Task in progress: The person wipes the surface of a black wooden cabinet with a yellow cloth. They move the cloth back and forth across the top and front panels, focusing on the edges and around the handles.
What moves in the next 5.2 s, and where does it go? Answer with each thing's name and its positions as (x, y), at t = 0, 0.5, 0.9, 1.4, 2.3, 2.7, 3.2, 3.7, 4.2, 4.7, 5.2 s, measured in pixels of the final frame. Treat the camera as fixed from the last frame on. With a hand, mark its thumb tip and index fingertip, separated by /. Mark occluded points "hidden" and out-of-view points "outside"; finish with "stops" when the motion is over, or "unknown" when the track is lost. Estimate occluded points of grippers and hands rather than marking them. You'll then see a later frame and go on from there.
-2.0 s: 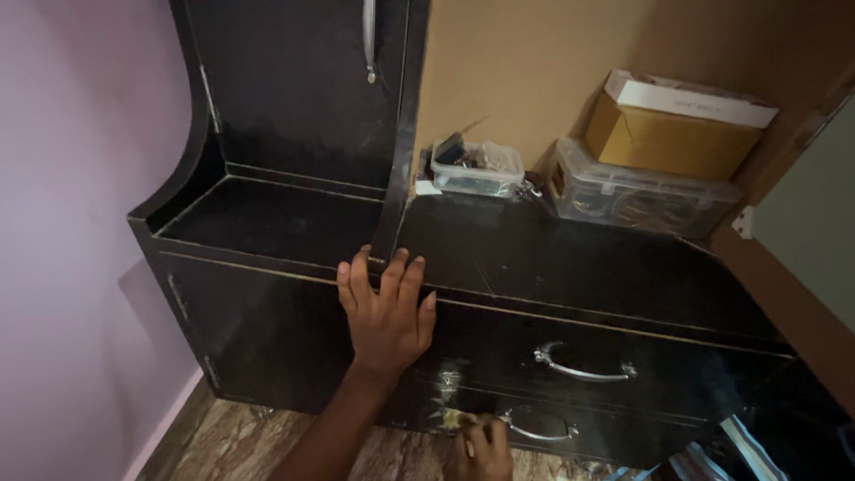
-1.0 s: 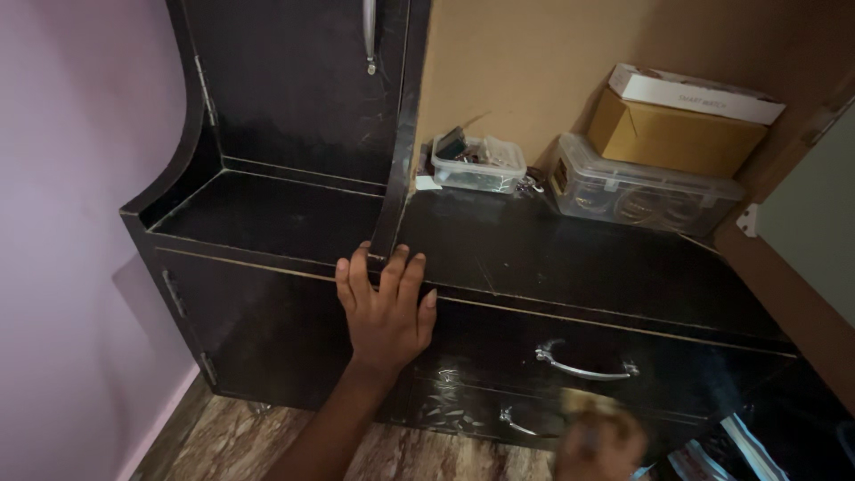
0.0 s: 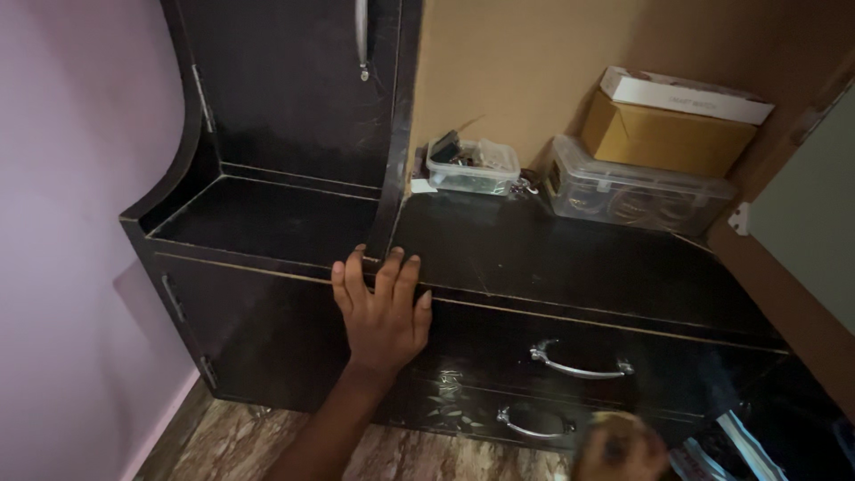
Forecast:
yellow cloth: (612, 421) (481, 393) (610, 399) (490, 362) (378, 318) (400, 331) (302, 317) (307, 306) (413, 335) (397, 336) (315, 313)
left hand: (425, 289)/(410, 255) (426, 290)/(410, 256) (426, 290)/(411, 257) (437, 330)/(427, 289) (364, 339)/(369, 327) (370, 355)/(381, 336) (306, 332)/(301, 316) (300, 326)/(305, 319) (400, 345)/(400, 348) (402, 357)/(404, 344) (312, 338)/(317, 324)
right hand: (606, 412)/(632, 414) (471, 406)/(475, 392) (594, 417)/(611, 397) (479, 409)/(499, 370) (498, 425)/(520, 385) (496, 439)/(508, 411) (496, 459)/(507, 410) stops

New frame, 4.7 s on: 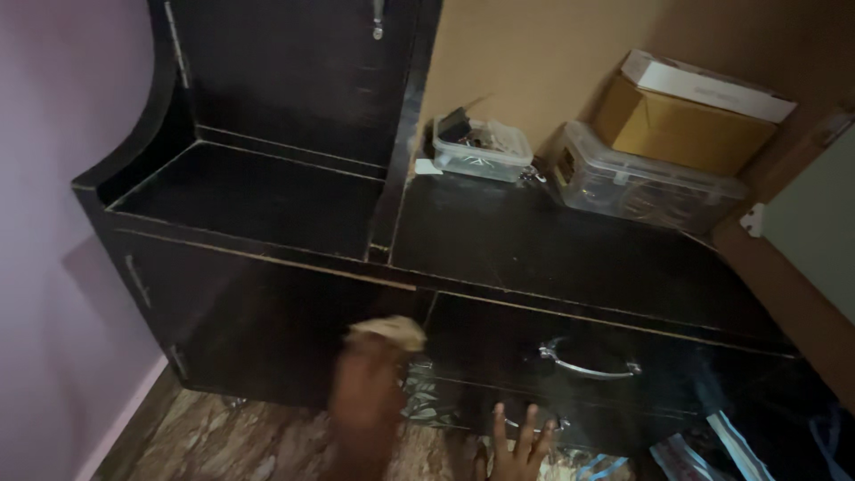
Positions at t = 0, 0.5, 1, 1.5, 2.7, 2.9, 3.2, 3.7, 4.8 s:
yellow cloth: (390, 333) (299, 307) (289, 308) (348, 319) (389, 367) (385, 335) (402, 388) (385, 354) (393, 345)
left hand: (395, 356)/(398, 342) (295, 335)/(301, 318) (276, 331)/(286, 318) (330, 344)/(337, 327) (388, 389)/(381, 365) (380, 363)/(380, 350) (385, 408)/(381, 407) (401, 374)/(399, 366) (392, 371)/(398, 357)
right hand: (480, 453)/(496, 404) (480, 448)/(496, 404) (481, 446)/(497, 406) (477, 452)/(493, 409) (481, 446)/(497, 411) (484, 444)/(498, 412) (483, 447)/(499, 412) (484, 448)/(500, 413) (457, 433)/(469, 399)

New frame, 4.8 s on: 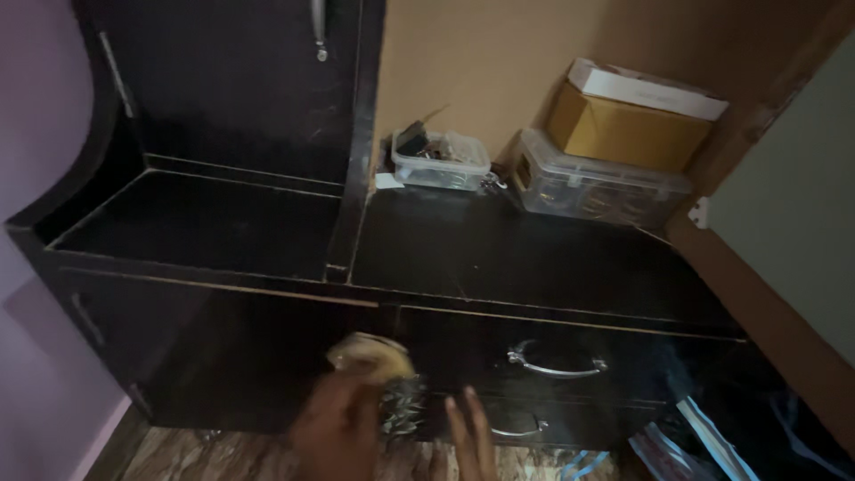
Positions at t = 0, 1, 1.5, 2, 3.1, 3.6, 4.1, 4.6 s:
yellow cloth: (373, 358) (453, 322) (476, 322) (569, 333) (407, 293) (568, 300) (476, 352) (405, 392)
left hand: (373, 384)/(378, 370) (384, 276)/(369, 254) (384, 276)/(366, 246) (380, 280)/(366, 249) (381, 282)/(369, 250) (372, 282)/(361, 242) (369, 295)/(349, 248) (363, 295)/(360, 242)
right hand: (444, 442)/(454, 407) (454, 350)/(446, 326) (475, 329)/(494, 312) (556, 350)/(575, 328) (427, 324)/(415, 288) (574, 344)/(578, 292) (375, 307)/(362, 269) (413, 411)/(407, 391)

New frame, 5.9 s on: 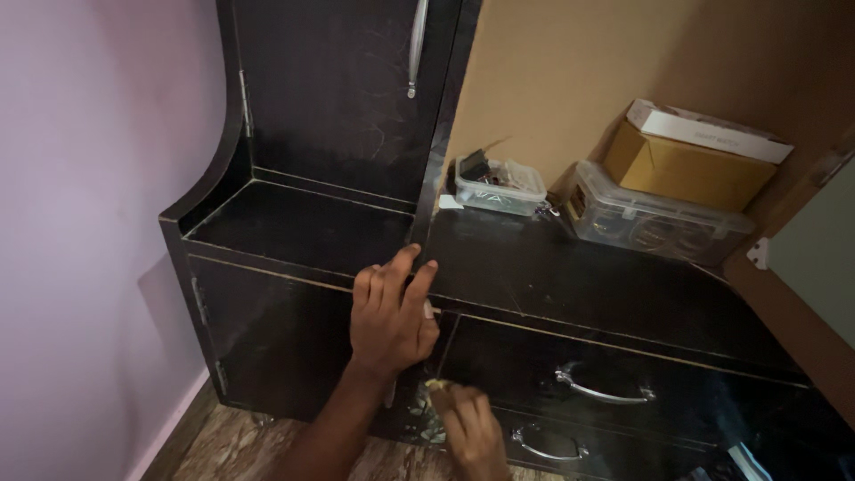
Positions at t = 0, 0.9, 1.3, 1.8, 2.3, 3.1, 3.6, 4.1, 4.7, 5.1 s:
yellow cloth: (437, 387) (490, 326) (456, 389) (461, 375) (500, 327) (472, 404) (502, 334) (528, 332) (482, 406) (503, 411)
right hand: (448, 410)/(438, 388) (507, 341)/(493, 321) (459, 402)/(453, 386) (465, 387)/(458, 371) (509, 329)/(500, 318) (481, 414)/(473, 397) (517, 342)/(505, 331) (535, 332)/(533, 330) (492, 420)/(483, 402) (516, 419)/(504, 406)

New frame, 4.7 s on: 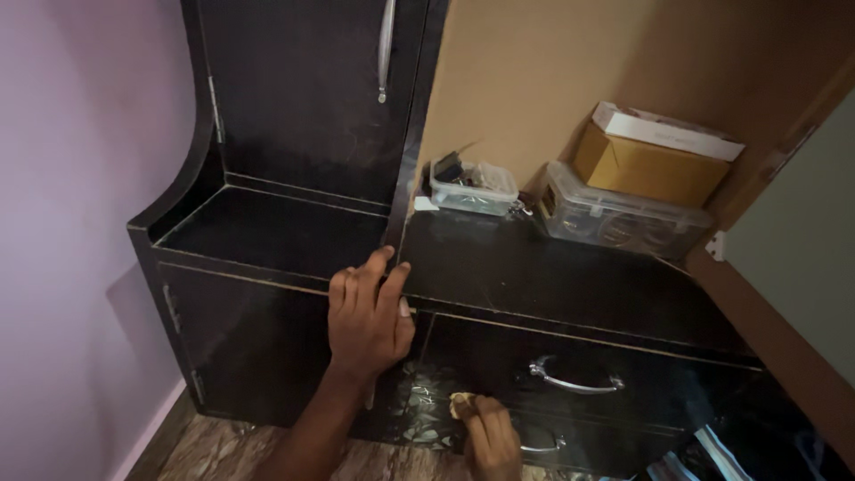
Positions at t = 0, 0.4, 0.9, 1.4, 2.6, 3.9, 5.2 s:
yellow cloth: (461, 404) (481, 407) (504, 327) (514, 365) (509, 335) (481, 349) (429, 392)
right hand: (471, 416)/(462, 399) (494, 414)/(482, 402) (516, 327)/(508, 320) (512, 369)/(508, 361) (518, 342)/(507, 333) (491, 356)/(479, 346) (437, 407)/(426, 388)

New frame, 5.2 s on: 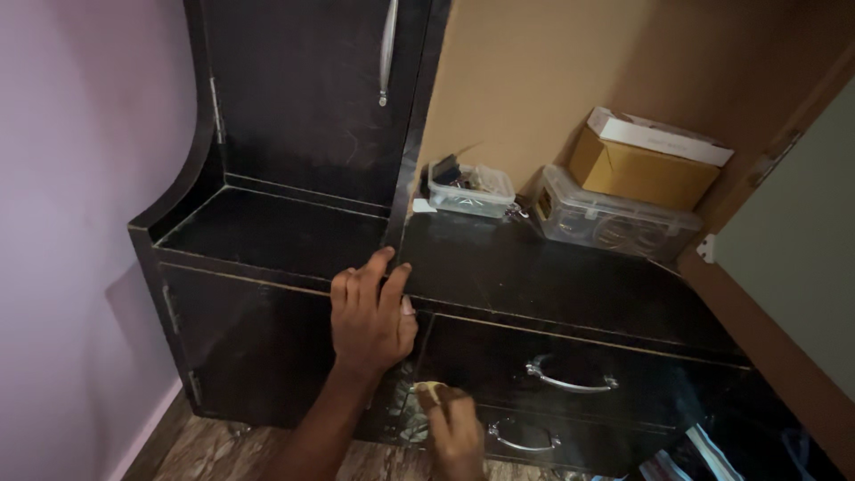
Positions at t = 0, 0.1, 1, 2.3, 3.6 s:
yellow cloth: (427, 390) (425, 390) (441, 317) (432, 318) (421, 334)
right hand: (436, 405)/(425, 386) (431, 400)/(420, 383) (452, 329)/(439, 312) (443, 331)/(432, 310) (425, 350)/(419, 338)

